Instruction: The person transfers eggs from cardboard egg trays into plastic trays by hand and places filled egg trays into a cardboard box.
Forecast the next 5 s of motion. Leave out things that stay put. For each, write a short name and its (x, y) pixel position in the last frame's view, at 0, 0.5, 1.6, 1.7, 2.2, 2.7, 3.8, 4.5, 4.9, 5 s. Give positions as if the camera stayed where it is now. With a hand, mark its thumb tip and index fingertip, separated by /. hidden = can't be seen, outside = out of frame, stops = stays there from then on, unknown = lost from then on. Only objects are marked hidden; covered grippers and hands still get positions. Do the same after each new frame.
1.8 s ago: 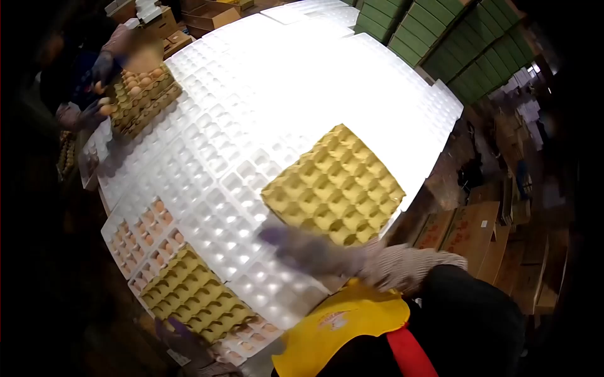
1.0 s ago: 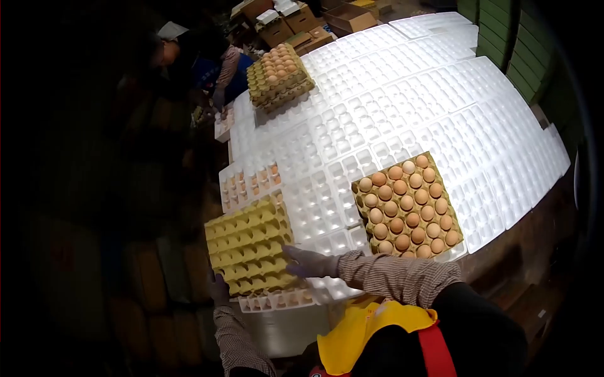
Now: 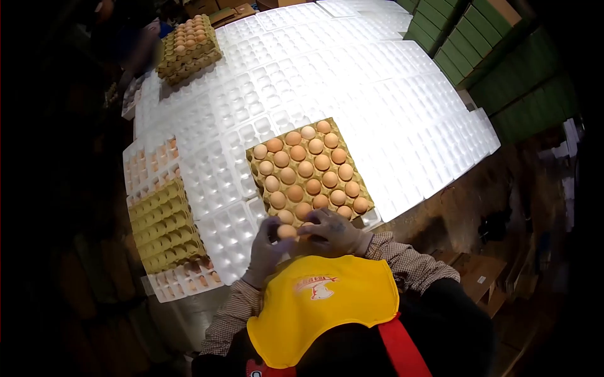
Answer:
handful of brown eggs: (286, 231) (272, 214) (208, 240) (207, 237) hidden hidden hidden hidden hidden hidden
handful of brown eggs: (308, 228) (302, 210) (224, 218) stops
handful of brown eggs: hidden hidden hidden hidden (289, 160) (278, 128) (241, 244) hidden hidden hidden
handful of brown eggs: hidden hidden hidden hidden (248, 170) (243, 172) (220, 254) hidden hidden hidden
handful of brown eggs: hidden hidden hidden hidden hidden hidden hidden hidden (327, 216) (297, 202)
handful of brown eggs: hidden hidden hidden hidden hidden hidden hidden hidden (344, 210) (351, 195)
left hand: (281, 236)/(278, 223) (271, 215)/(268, 202) (210, 246)/(204, 238) (209, 246)/(203, 238) (255, 177)/(252, 167) (254, 163)/(253, 158) (238, 256)/(223, 248) (222, 258)/(221, 252) (326, 216)/(321, 210) (305, 200)/(302, 198)
right hand: (314, 240)/(306, 229) (303, 219)/(296, 206) (221, 239)/(211, 231) (220, 237)/(210, 227) (292, 161)/(291, 155) (277, 145)/(269, 136) (248, 248)/(246, 241) (259, 256)/(249, 248) (350, 214)/(344, 204) (352, 202)/(349, 196)

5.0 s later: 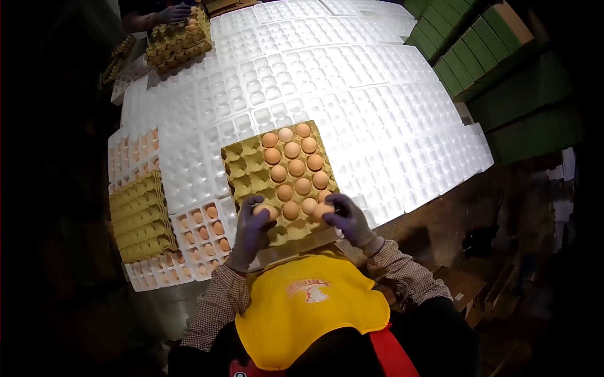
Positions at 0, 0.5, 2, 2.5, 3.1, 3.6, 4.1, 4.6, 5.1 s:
handful of brown eggs: (265, 212) (269, 187) hidden hidden hidden hidden hidden hidden hidden
handful of brown eggs: (323, 210) (308, 178) hidden hidden hidden hidden hidden hidden hidden
handful of brown eggs: hidden hidden (268, 166) (272, 145) (189, 136) (184, 201) hidden hidden hidden
handful of brown eggs: hidden hidden (294, 161) (290, 142) (253, 107) (167, 162) hidden hidden hidden
handful of brown eggs: hidden hidden hidden hidden hidden hidden hidden (332, 212) (329, 198)
left hand: (273, 211)/(272, 208) (285, 200)/(278, 180) (279, 179)/(275, 165) (276, 155)/(270, 142) (197, 134)/(190, 137) (181, 198)/(184, 194) (176, 202)/(170, 191) (180, 184)/(178, 173) (324, 172)/(336, 166)
right hand: (323, 218)/(321, 210) (311, 193)/(308, 183) (295, 179)/(288, 162) (288, 152)/(283, 141) (243, 116)/(252, 109) (164, 164)/(161, 157) (187, 143)/(186, 132) (320, 219)/(344, 202) (324, 198)/(338, 198)

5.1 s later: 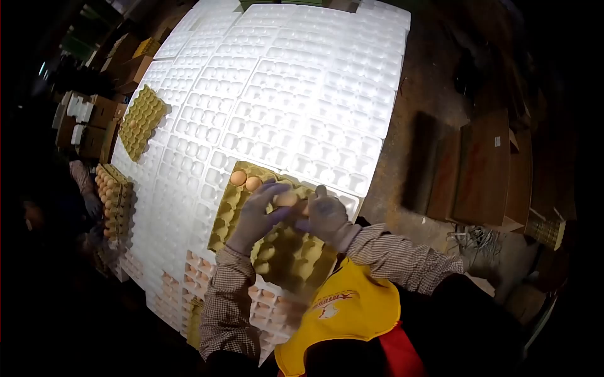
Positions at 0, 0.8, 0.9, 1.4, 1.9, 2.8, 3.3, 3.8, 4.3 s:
yellow cardboard egg tray: (276, 228) (276, 228) (276, 228) (276, 228) (276, 228) (266, 228) (238, 254) (215, 345) (209, 349)
handful of brown eggs: (285, 198) (234, 177) (225, 177) (160, 261) (158, 284) hidden hidden hidden hidden
handful of brown eggs: (308, 207) (265, 212) (261, 222) (167, 244) (162, 261) hidden hidden hidden hidden
left hand: (277, 202)/(282, 187) (232, 178)/(223, 169) (245, 177)/(232, 174) (169, 261)/(162, 256) (158, 276)/(147, 280) (207, 287)/(204, 285) (255, 306)/(231, 302) (240, 351)/(239, 351) (227, 342)/(217, 350)
right hand: (304, 213)/(314, 199) (261, 216)/(268, 206) (257, 231)/(262, 218) (173, 254)/(166, 244) (157, 271)/(152, 271) (296, 213)/(301, 187) (284, 231)/(271, 209) (270, 271)/(257, 257) (273, 256)/(262, 244)

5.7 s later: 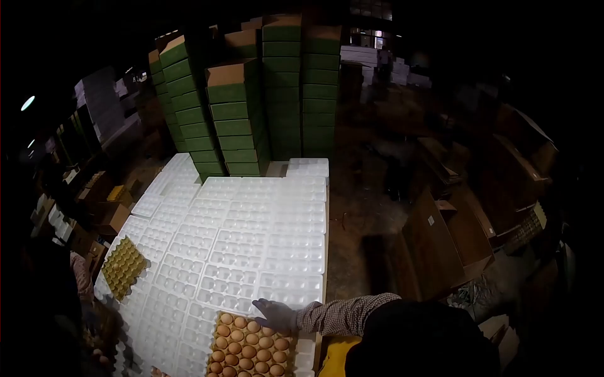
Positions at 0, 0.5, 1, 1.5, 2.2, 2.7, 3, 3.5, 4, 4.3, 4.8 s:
stack of cardboard egg trays: hidden (243, 335) (243, 356) (263, 287) stops
handful of brown eggs: hidden hidden hidden hidden (269, 275) (271, 299) (254, 288) (269, 277) (281, 296) (285, 376) outside
handful of brown eggs: hidden hidden hidden hidden hidden (270, 315) (262, 313) (250, 311) (233, 319) outside outside

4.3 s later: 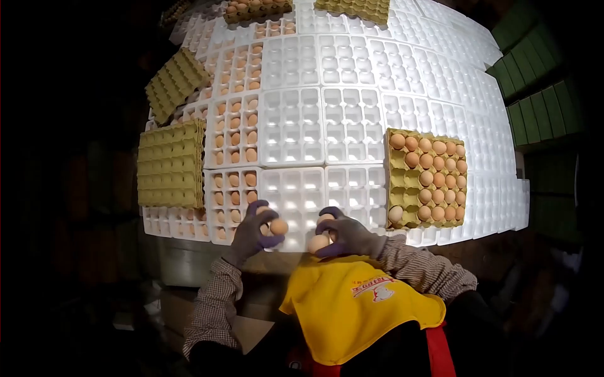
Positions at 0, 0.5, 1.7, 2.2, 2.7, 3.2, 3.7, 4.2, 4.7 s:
handful of brown eggs: (322, 234) (305, 203) hidden hidden hidden hidden hidden hidden hidden
handful of brown eggs: (272, 222) (287, 204) hidden hidden hidden hidden hidden hidden hidden
handful of brown eggs: hidden hidden (424, 201) (423, 189) (275, 185) (250, 237) hidden hidden hidden
handful of brown eggs: hidden hidden (455, 146) (454, 205) (318, 175) hidden hidden hidden hidden
handful of brown eggs: hidden hidden hidden hidden hidden hidden hidden (432, 169) (428, 140)
handful of brown eggs: hidden hidden hidden hidden hidden hidden hidden (467, 185) (459, 158)
left hand: (282, 234)/(280, 217) (295, 204)/(292, 193) (427, 223)/(427, 211) (426, 208)/(425, 186) (287, 193)/(274, 175) (257, 242)/(248, 236) (281, 180)/(280, 174) (435, 172)/(432, 165) (435, 146)/(431, 139)
right hand: (326, 246)/(322, 231) (310, 203)/(305, 192) (455, 160)/(451, 147) (444, 218)/(452, 203) (312, 186)/(313, 173) (255, 225)/(248, 218) (421, 212)/(421, 200) (466, 189)/(464, 182) (456, 166)/(455, 158)

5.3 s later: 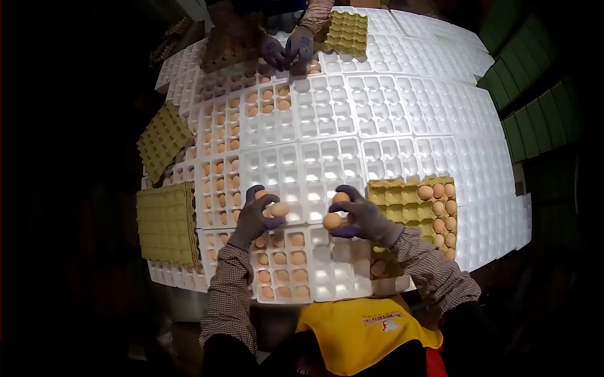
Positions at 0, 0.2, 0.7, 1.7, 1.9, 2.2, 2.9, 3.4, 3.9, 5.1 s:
handful of brown eggs: (336, 211) (288, 200) hidden hidden hidden hidden hidden hidden hidden hidden
handful of brown eggs: hidden hidden hidden (440, 237) (441, 222) (437, 218) (243, 171) (243, 218) hidden hidden
handful of brown eggs: hidden hidden hidden (458, 240) (459, 220) (463, 219) (283, 148) hidden hidden hidden
handful of brown eggs: hidden hidden hidden hidden hidden hidden hidden hidden (455, 200) (435, 161)
handful of brown eggs: hidden hidden hidden hidden hidden hidden hidden hidden (444, 191) (300, 130)
left hand: (284, 220)/(279, 202) (269, 219)/(274, 203) (268, 185)/(266, 182) (446, 250)/(445, 235) (448, 231)/(445, 223) (440, 230)/(435, 219) (251, 174)/(241, 164) (247, 220)/(240, 214) (423, 213)/(421, 203) (306, 135)/(298, 129)
right hand: (337, 232)/(337, 211) (288, 212)/(286, 201) (379, 206)/(378, 192) (455, 247)/(456, 234) (458, 231)/(457, 217) (456, 231)/(462, 217) (275, 158)/(275, 144) (241, 197)/(233, 189) (462, 212)/(463, 199) (424, 178)/(429, 160)

